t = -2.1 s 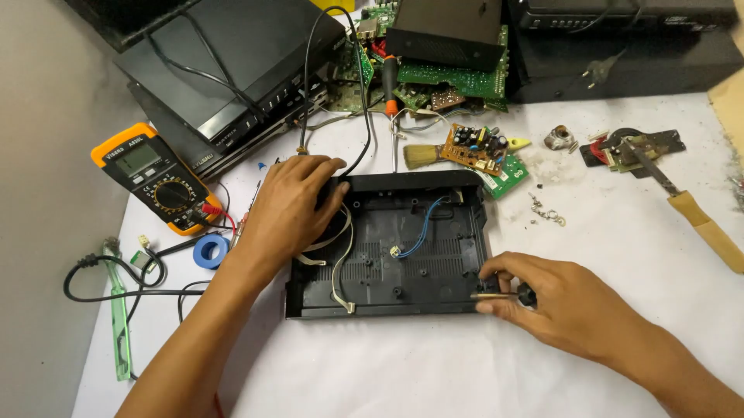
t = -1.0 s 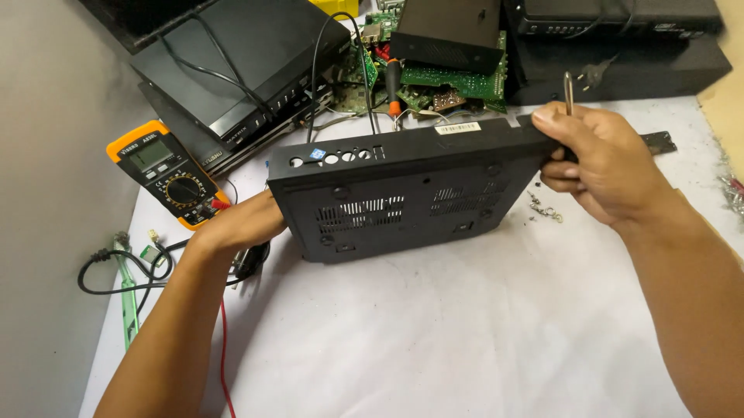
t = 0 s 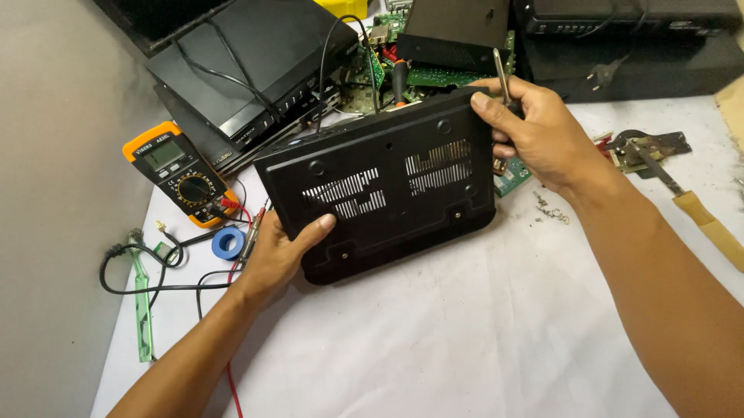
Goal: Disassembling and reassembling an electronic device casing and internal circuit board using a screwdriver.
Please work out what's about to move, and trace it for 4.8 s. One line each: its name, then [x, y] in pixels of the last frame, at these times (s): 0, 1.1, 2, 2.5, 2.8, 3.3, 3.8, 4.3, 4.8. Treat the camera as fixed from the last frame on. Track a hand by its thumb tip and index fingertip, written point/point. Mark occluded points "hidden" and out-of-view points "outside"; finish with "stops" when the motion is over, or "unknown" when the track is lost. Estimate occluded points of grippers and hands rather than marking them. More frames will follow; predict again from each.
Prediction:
black plastic casing base: [378, 186] [359, 166] [361, 163] [361, 163] [364, 164] [359, 163] stops
black front panel with green circuit board: [401, 250] [408, 213] [407, 212] [406, 211] [408, 209] [404, 211] stops
black-handled screwdriver: [506, 91] [428, 271] [427, 267] [428, 269] [436, 263] [417, 267] [425, 264] [424, 259] [429, 252]
small silver screw: [344, 255] [382, 250] [382, 247] [383, 247] [389, 252] [382, 248] stops
small silver screw: [457, 215] [427, 149] [425, 148] stops
left hand: [331, 218]/[338, 212] [361, 236]/[360, 218] [366, 241]/[353, 213] [367, 241]/[357, 217] [371, 241]/[366, 223] [369, 241]/[361, 219] stops
right hand: [473, 98]/[465, 94] [417, 274]/[397, 252] [417, 269]/[400, 248] [415, 270]/[398, 248] [418, 258]/[395, 254] [424, 267]/[390, 251] [415, 264]/[414, 269] [406, 265]/[399, 246] [424, 250]/[393, 242]

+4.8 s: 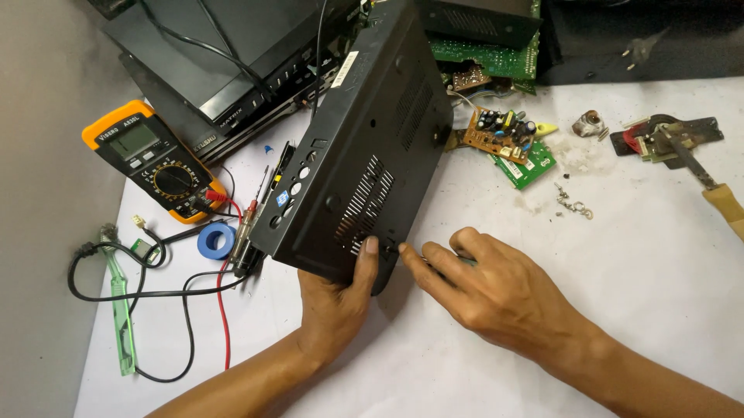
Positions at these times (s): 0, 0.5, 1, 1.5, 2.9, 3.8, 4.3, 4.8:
black-handled screwdriver: [448, 258] [420, 262] [438, 269] [437, 266] [426, 267] [428, 268] [433, 260] [434, 261]
left hand: [373, 242]/[366, 215] [369, 238]/[370, 226] [366, 237]/[370, 231] [367, 238]/[371, 235] [364, 234]/[364, 228] [363, 235]/[365, 229] [362, 235]/[363, 222] [362, 236]/[365, 235]
right hand: [442, 255]/[405, 245] [409, 271]/[438, 281] [399, 299]/[414, 241] [453, 253]/[415, 257] [424, 266]/[418, 269] [428, 266]/[415, 267] [414, 270]/[411, 250] [401, 282]/[409, 244]

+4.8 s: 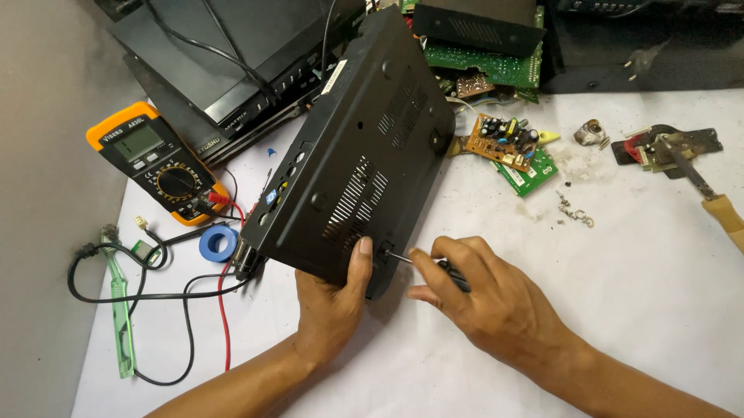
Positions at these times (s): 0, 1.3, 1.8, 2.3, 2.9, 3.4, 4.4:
black plastic casing base: [357, 154] [359, 155] [359, 153] [358, 155] [359, 156] [359, 155] [327, 169]
black front panel with green circuit board: [415, 210] [415, 211] [415, 208] [417, 210] [417, 211] [418, 211] [393, 228]
black-handled screwdriver: [439, 268] [438, 261] [435, 260] [404, 276] [401, 289] [400, 288] [586, 209]
small silver screw: [436, 139] [437, 141] [435, 140] [438, 140] [438, 140] [439, 140] [424, 156]
left hand: [368, 242]/[370, 241] [370, 242]/[366, 224] [368, 241]/[373, 241] [368, 242]/[372, 240] [369, 243]/[368, 231] [368, 241]/[371, 236] [316, 240]/[317, 218]
right hand: [406, 289]/[415, 251] [437, 251]/[423, 255] [412, 264]/[415, 244] [401, 254]/[391, 244] [399, 254]/[390, 249] [407, 254]/[391, 255] [574, 210]/[569, 194]

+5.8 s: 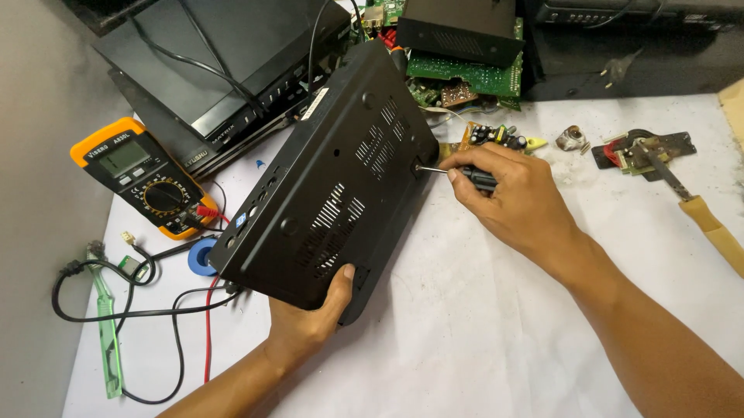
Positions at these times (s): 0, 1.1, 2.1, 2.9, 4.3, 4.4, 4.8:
left hand: [349, 265]/[344, 271] [354, 268]/[352, 268] [355, 266]/[345, 283] [352, 265]/[338, 290] [354, 264]/[352, 264] [352, 264]/[350, 264] [353, 265]/[346, 276]
right hand: [454, 173]/[444, 165] [445, 183]/[461, 173] [453, 160]/[471, 165] [446, 179]/[456, 159] [449, 178]/[471, 164] [450, 172]/[466, 165] [446, 171]/[465, 166]

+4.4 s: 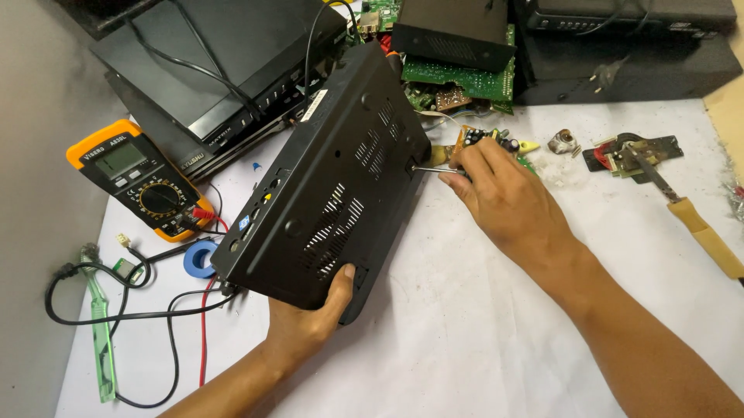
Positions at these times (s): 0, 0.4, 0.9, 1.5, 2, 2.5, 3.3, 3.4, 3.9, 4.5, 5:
black plastic casing base: [331, 182] [331, 183] [330, 182] [332, 183] [334, 183] [334, 183] [416, 214] [458, 234] [485, 263] [467, 257] [471, 253]
black front panel with green circuit board: [389, 235] [390, 235] [389, 234] [389, 235] [391, 235] [392, 234] [399, 217] [400, 215] [394, 231] [378, 247] [380, 243]
black-handled screwdriver: [453, 172] [451, 171] [454, 170] [455, 164] [442, 172] [518, 181] [545, 280] [533, 290] stops
left hand: [349, 266]/[347, 266] [351, 267]/[344, 278] [349, 266]/[345, 268] [351, 267]/[344, 275] [352, 266]/[350, 270] [352, 265]/[350, 252] [380, 299]/[390, 280] [410, 310]/[411, 278] [389, 336]/[377, 293] [389, 256]/[387, 204] [391, 259]/[372, 200]
right hand: [445, 175]/[461, 168] [442, 174]/[461, 170] [446, 173]/[458, 161] [451, 170]/[451, 151] [418, 176]/[427, 162] [513, 186]/[514, 178] [508, 282]/[515, 239] [559, 272]/[526, 196] [526, 272]/[532, 197] [525, 245]/[522, 185] [531, 246]/[528, 179]

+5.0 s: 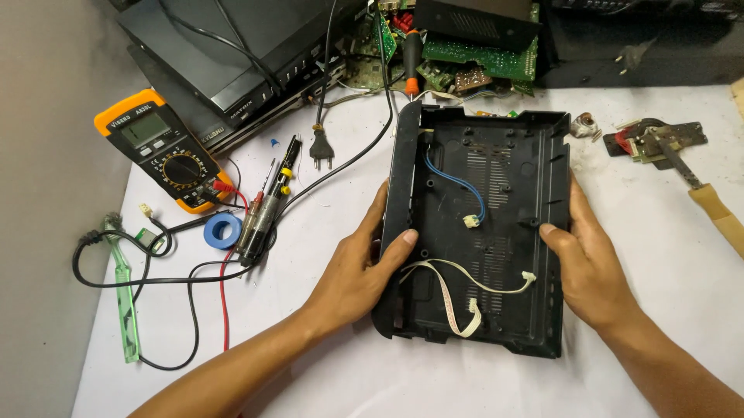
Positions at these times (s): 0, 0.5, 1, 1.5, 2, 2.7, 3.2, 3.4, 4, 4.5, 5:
black plastic casing base: [488, 230] [511, 225] [591, 188] outside [527, 119] [564, 79] outside outside outside stops
black front panel with green circuit board: [398, 218] [375, 210] [367, 209] [370, 212] [365, 208] [366, 211] [379, 215] [380, 214] [383, 217] [382, 228] [372, 262]
left hand: [409, 233]/[390, 177] [386, 220]/[386, 179] [361, 208]/[366, 182] [360, 213]/[379, 183] [352, 210]/[370, 175] [359, 212]/[377, 181] [363, 225]/[387, 184] [364, 224]/[386, 185] [368, 225]/[389, 190] [359, 215]/[388, 196] [374, 212]/[379, 216]
right hand: [550, 224]/[549, 157] [577, 216]/[577, 150] [678, 185]/[697, 125] outside [599, 131]/[611, 45] [646, 94]/[662, 36] outside outside [553, 25]/outside [565, 283]/[560, 254] [564, 263]/[555, 240]

